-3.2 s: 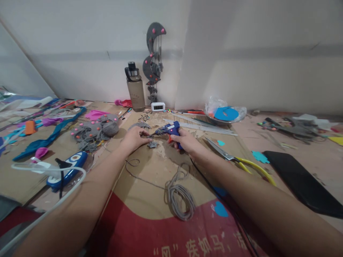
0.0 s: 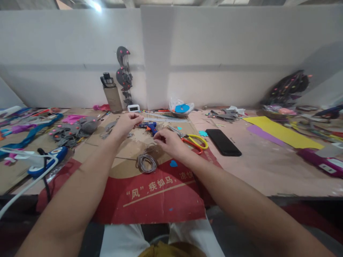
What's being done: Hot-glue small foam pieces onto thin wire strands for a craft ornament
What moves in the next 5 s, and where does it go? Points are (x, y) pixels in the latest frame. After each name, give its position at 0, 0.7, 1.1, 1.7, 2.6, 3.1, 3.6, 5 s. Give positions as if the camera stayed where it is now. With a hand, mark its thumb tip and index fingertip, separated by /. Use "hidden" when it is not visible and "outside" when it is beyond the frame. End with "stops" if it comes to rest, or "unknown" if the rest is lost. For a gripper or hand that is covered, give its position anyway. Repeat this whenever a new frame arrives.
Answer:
coiled grey wire cord: (146, 163) (147, 161) (147, 156) (146, 160) (143, 160) stops
small blue foam heart: (174, 163) (174, 163) (174, 163) (174, 163) (174, 163) (174, 163) (174, 163) (158, 129)
left hand: (146, 117)/(143, 122) (149, 122)/(149, 129) (157, 138)/(155, 140) (154, 129)/(153, 135) (142, 127)/(143, 127) (165, 133)/(161, 138) (160, 139)/(152, 142) (158, 128)/(155, 128)
right hand: (156, 140)/(154, 140) (152, 137)/(151, 139) (160, 129)/(161, 131) (155, 128)/(154, 131) (156, 131)/(157, 130) (162, 122)/(164, 122) (165, 135)/(166, 136) (161, 124)/(164, 127)

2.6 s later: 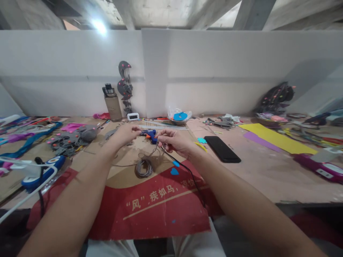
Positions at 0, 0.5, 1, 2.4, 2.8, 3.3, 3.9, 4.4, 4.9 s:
blue hot glue gun: (151, 134) (151, 134) (151, 134) (151, 134) (151, 134) (149, 132) (173, 115) (182, 116) (176, 119)
small blue foam heart: (175, 171) (175, 171) (175, 171) (159, 136) (136, 121) (133, 122) (139, 127) (138, 124) (112, 114)
left hand: (143, 134)/(143, 134) (166, 140)/(162, 145) (161, 145)/(153, 149) (158, 135)/(156, 135) (136, 121)/(135, 120) (133, 122)/(132, 121) (141, 128)/(139, 127) (139, 125)/(137, 124) (113, 113)/(109, 113)
right hand: (157, 137)/(158, 137) (163, 129)/(165, 129) (165, 142)/(166, 143) (162, 131)/(164, 134) (160, 129)/(161, 136) (152, 138)/(152, 137) (169, 131)/(170, 122) (176, 124)/(176, 120) (173, 128)/(173, 123)

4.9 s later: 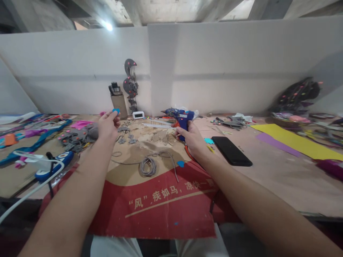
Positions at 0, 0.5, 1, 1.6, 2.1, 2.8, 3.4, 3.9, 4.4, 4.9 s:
blue hot glue gun: (182, 118) (177, 119) (172, 123) (170, 124) (170, 124) (171, 124) (172, 124) (172, 123) (170, 127) (169, 139)
small blue foam heart: (116, 111) (140, 118) (147, 123) (148, 123) (149, 123) (148, 122) (148, 122) (149, 123) (148, 122) (146, 122)
left hand: (117, 111)/(114, 111) (139, 120)/(137, 118) (148, 124)/(145, 125) (150, 124)/(147, 124) (151, 124)/(147, 124) (151, 124)/(148, 124) (151, 124)/(148, 124) (151, 124)/(148, 124) (149, 123)/(146, 122) (147, 122)/(145, 121)
right hand: (178, 127)/(178, 122) (173, 130)/(172, 125) (168, 132)/(166, 124) (168, 134)/(166, 128) (168, 134)/(167, 126) (168, 134)/(167, 123) (169, 133)/(168, 122) (170, 133)/(169, 123) (167, 132)/(167, 133) (176, 162)/(170, 164)

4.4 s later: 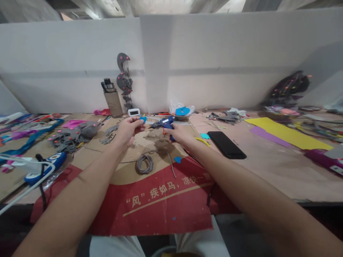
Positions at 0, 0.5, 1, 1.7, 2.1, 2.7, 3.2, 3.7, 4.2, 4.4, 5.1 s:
blue hot glue gun: (166, 124) (164, 136) stops
small blue foam heart: (143, 119) (141, 119) (122, 108) (157, 130) (153, 129) (148, 130) (150, 134) (154, 132) stops
left hand: (145, 120)/(141, 120) (142, 120)/(140, 119) (125, 111)/(123, 110) (160, 130)/(158, 130) (156, 129)/(152, 131) (151, 131)/(148, 130) (150, 136)/(151, 135) (153, 132)/(151, 132) (157, 134)/(155, 135) (156, 133)/(153, 134) (158, 131)/(154, 131)
right hand: (164, 129)/(164, 130) (172, 159)/(167, 161) (162, 124)/(165, 127) (172, 112)/(174, 112) (187, 100)/(187, 100) (249, 78)/(252, 78) (232, 74)/(235, 76) (161, 125)/(162, 128) (162, 129)/(162, 131) stops

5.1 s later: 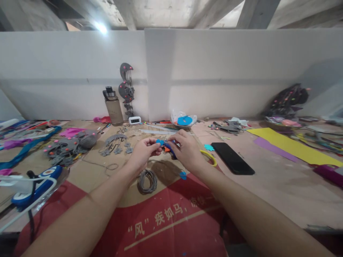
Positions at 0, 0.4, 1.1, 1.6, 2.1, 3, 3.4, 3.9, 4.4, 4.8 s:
left hand: (163, 144)/(159, 143) (164, 143)/(160, 142) (167, 145)/(166, 145) (168, 145)/(166, 147) (166, 145)/(165, 147) (167, 146)/(166, 148) (168, 147)/(167, 149) (167, 146)/(166, 149) (166, 145)/(164, 146) (166, 144)/(166, 145)
right hand: (170, 141)/(168, 143) (168, 143)/(167, 145) (170, 142)/(168, 144) (169, 143)/(168, 144) (168, 145)/(167, 146) (169, 141)/(172, 149) (169, 140)/(174, 150) (169, 138)/(174, 149) (168, 141)/(169, 143) (168, 139)/(169, 144)

